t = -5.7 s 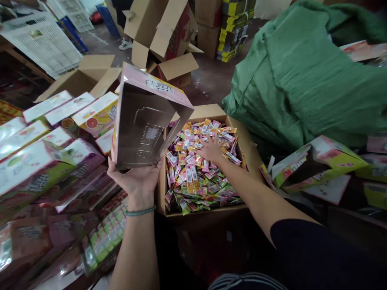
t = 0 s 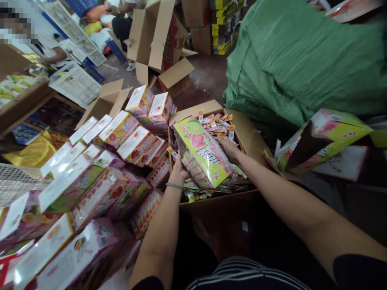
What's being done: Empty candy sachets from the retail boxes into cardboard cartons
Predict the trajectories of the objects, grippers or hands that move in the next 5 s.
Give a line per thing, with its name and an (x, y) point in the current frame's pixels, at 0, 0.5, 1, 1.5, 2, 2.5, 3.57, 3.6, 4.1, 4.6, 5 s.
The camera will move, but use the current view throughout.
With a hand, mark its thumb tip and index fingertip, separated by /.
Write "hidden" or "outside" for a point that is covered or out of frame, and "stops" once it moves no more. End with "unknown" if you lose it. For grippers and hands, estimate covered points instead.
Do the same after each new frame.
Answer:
green guava candy box: (201, 153) (200, 145) (201, 143) (202, 145) (192, 132) (196, 134) (213, 140) (203, 132) (130, 134) (102, 145) (107, 150)
pile of candy sachets: (215, 149) (215, 149) (215, 149) (215, 149) (215, 149) (215, 149) (215, 149) (215, 149) (206, 157) stops
left hand: (186, 149)/(196, 150) (188, 147)/(194, 140) (167, 146)/(181, 142) (158, 144)/(177, 140) (160, 150)/(171, 142) (159, 147)/(170, 139) (170, 152)/(184, 148) (165, 152)/(178, 146) (125, 167)/(137, 154) (110, 181)/(122, 164) (105, 188)/(120, 171)

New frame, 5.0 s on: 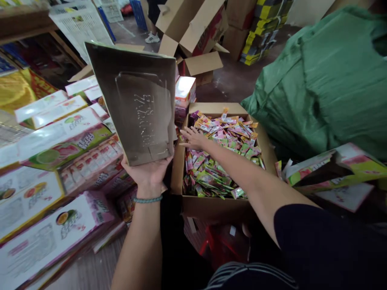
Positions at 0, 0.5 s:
green guava candy box: (138, 105) (145, 98)
left hand: (122, 149)/(143, 137) (129, 145)/(145, 134)
right hand: (181, 144)/(180, 131) (191, 157)/(191, 153)

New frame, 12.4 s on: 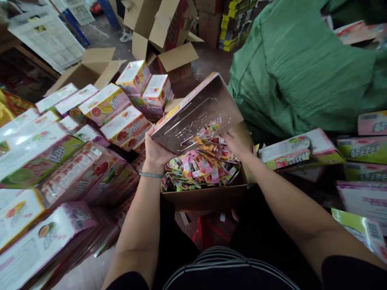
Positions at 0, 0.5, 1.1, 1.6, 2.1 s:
pink and yellow grapefruit candy box: (197, 115) (170, 93) (143, 103) (140, 104) (147, 100)
pile of candy sachets: (201, 165) (199, 153) (201, 145) (195, 150) (198, 147)
left hand: (153, 125)/(172, 122) (136, 126)/(158, 119) (111, 136)/(128, 123) (104, 138)/(122, 125) (115, 131)/(129, 119)
right hand: (221, 129)/(215, 132) (189, 150)/(190, 136) (180, 178)/(176, 168) (180, 172)/(177, 153) (191, 173)/(190, 159)

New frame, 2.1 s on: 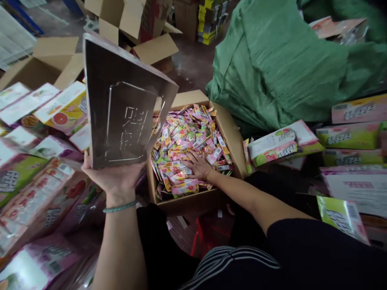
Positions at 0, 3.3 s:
purple passion fruit candy box: (33, 266) outside
pile of candy sachets: (189, 149) (198, 233)
left hand: (86, 149)/(105, 131) outside/(89, 236)
right hand: (185, 178)/(182, 163) outside

